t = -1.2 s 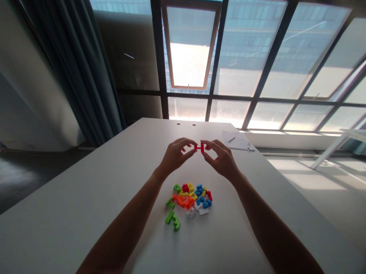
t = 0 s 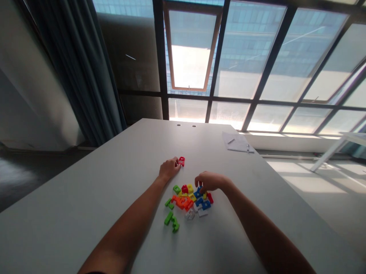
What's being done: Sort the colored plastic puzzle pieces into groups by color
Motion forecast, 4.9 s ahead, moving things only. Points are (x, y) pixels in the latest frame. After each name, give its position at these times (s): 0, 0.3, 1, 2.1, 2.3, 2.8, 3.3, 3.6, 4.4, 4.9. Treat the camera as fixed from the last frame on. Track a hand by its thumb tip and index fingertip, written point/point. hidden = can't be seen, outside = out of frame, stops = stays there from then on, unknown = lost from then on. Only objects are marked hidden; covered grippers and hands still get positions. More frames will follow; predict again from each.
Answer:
blue puzzle piece: (200, 190) (200, 186) (204, 152) (201, 149) (202, 149) (217, 162) stops
red puzzle piece: (210, 198) (210, 198) (210, 198) (210, 198) (210, 198) (210, 198) (210, 198) (210, 198) (203, 170) (200, 154)
left hand: (180, 165)/(178, 164) (182, 166)/(180, 166) (201, 158)/(200, 153) (198, 150)/(197, 148) (197, 151)/(195, 140) (181, 177)/(186, 168) (177, 181)/(183, 171) (179, 182)/(184, 172) (193, 181)/(196, 169) (200, 157)/(199, 154)
right hand: (201, 195)/(196, 188) (201, 191)/(198, 187) (201, 154)/(205, 150) (203, 155)/(202, 147) (203, 153)/(204, 147) (217, 163)/(217, 161) (216, 164)/(214, 162) (212, 196)/(206, 187) (206, 170)/(201, 169) (202, 156)/(202, 151)

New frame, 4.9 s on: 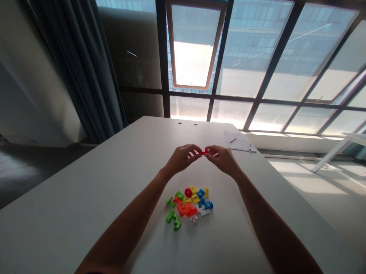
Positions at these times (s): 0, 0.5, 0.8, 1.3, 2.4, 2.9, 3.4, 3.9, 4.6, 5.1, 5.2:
red puzzle piece: (204, 153) (203, 150) (203, 149) (177, 154) hidden hidden hidden hidden hidden hidden hidden
orange puzzle piece: (181, 209) (181, 209) (181, 209) (181, 209) (181, 209) (181, 209) (180, 212) (187, 189) (199, 151) (201, 149) (201, 148)
left hand: (202, 155)/(201, 153) (201, 151)/(199, 147) (201, 151)/(199, 147) (178, 157)/(175, 157) (185, 157)/(185, 157) (185, 157)/(185, 157) (186, 157)/(186, 157) (190, 159)/(190, 159) (200, 155)/(199, 146) (202, 153)/(199, 144) (202, 153)/(199, 142)
right hand: (205, 155)/(204, 150) (205, 152)/(205, 146) (205, 152)/(205, 146) (206, 176)/(201, 171) (191, 197)/(186, 197) (182, 221)/(182, 211) (180, 215)/(183, 207) (184, 193)/(190, 185) (203, 156)/(202, 151) (206, 152)/(205, 149) (207, 151)/(206, 148)

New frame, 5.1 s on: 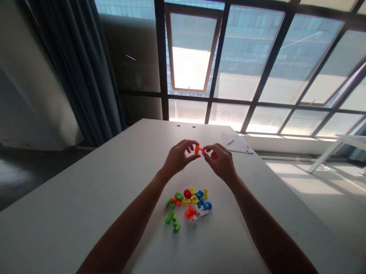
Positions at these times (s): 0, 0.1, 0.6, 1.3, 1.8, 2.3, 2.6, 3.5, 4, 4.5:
orange puzzle piece: (199, 150) (199, 149) (200, 149) (203, 153) (202, 161) stops
red puzzle piece: (188, 194) (188, 194) (188, 194) (188, 194) (188, 194) (189, 191) (190, 189) (200, 152) (204, 150) (199, 149)
left hand: (200, 155)/(197, 145) (200, 154)/(198, 144) (199, 153)/(199, 143) (191, 164)/(192, 156) (186, 184)/(191, 178) (188, 204)/(187, 192) (188, 203)/(187, 192) (201, 156)/(197, 148) (202, 155)/(200, 144) (198, 153)/(196, 147)
right hand: (204, 153)/(203, 150) (206, 153)/(204, 150) (206, 152)/(205, 149) (206, 157)/(206, 157) (205, 167)/(204, 159) (204, 167)/(206, 156) (201, 168)/(202, 157) (203, 156)/(200, 149) (208, 152)/(204, 147) (204, 155)/(204, 145)

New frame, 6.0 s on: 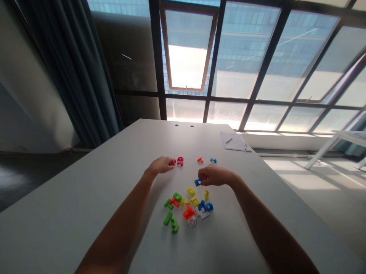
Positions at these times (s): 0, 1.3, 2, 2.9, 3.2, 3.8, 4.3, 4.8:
blue puzzle piece: (198, 182) (207, 148) (221, 163) stops
yellow puzzle piece: (206, 196) (206, 196) (206, 196) (206, 198) (207, 202) (206, 195) (200, 170) (200, 162)
left hand: (173, 167)/(174, 166) (194, 154)/(194, 147) (193, 171)/(193, 170) (199, 202)/(200, 198) (201, 200)/(201, 198) (207, 194)/(208, 195) (200, 172)/(199, 173) (198, 164)/(197, 164)
right hand: (202, 185)/(201, 182) (208, 151)/(209, 149) (220, 162)/(221, 162) (206, 195)/(203, 195) (206, 198)/(205, 198) (204, 191)/(204, 194) (199, 175)/(196, 169) (201, 165)/(199, 159)

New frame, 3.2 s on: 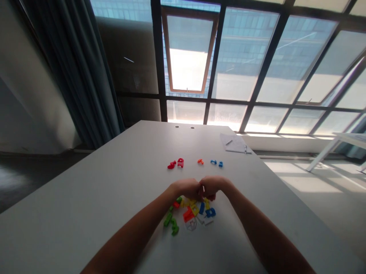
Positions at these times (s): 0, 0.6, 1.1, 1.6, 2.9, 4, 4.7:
yellow puzzle piece: (206, 203) (206, 197) (200, 171) (200, 164) (202, 151) (199, 151) (202, 174)
left hand: (201, 202)/(201, 199) (207, 196)/(208, 197) (200, 173)/(199, 175) (199, 166)/(197, 165) (199, 158)/(198, 150) (196, 155)/(196, 150) (191, 164)/(193, 159)
right hand: (206, 200)/(205, 200) (204, 193)/(204, 195) (199, 177)/(196, 170) (201, 166)/(199, 161) (204, 155)/(204, 151) (200, 158)/(201, 151) (205, 176)/(203, 174)

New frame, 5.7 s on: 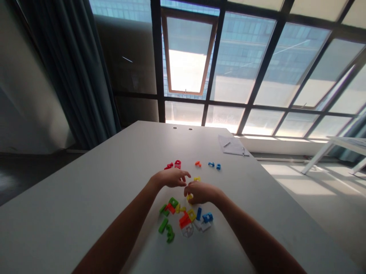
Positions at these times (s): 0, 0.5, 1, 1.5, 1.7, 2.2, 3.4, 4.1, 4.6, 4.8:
yellow puzzle piece: (189, 197) (198, 158) (198, 158) (195, 155) (197, 160) (201, 182) stops
green puzzle piece: (173, 202) (173, 202) (173, 202) (173, 202) (173, 202) (173, 202) (182, 200) (198, 163) (196, 157) (197, 156)
left hand: (185, 185)/(191, 179) (198, 165)/(196, 152) (196, 162)/(196, 156) (195, 157)/(192, 154) (195, 159)/(194, 152) (192, 166)/(193, 163) (192, 176)/(195, 173) (194, 165)/(198, 158) (197, 160)/(195, 155) (197, 161)/(195, 151)
right hand: (191, 201)/(184, 198) (197, 161)/(196, 152) (196, 161)/(197, 154) (199, 161)/(195, 154) (197, 162)/(194, 157) (202, 185)/(199, 181) (188, 200)/(182, 201) (200, 166)/(199, 164) (201, 162)/(200, 153) (200, 160)/(198, 155)

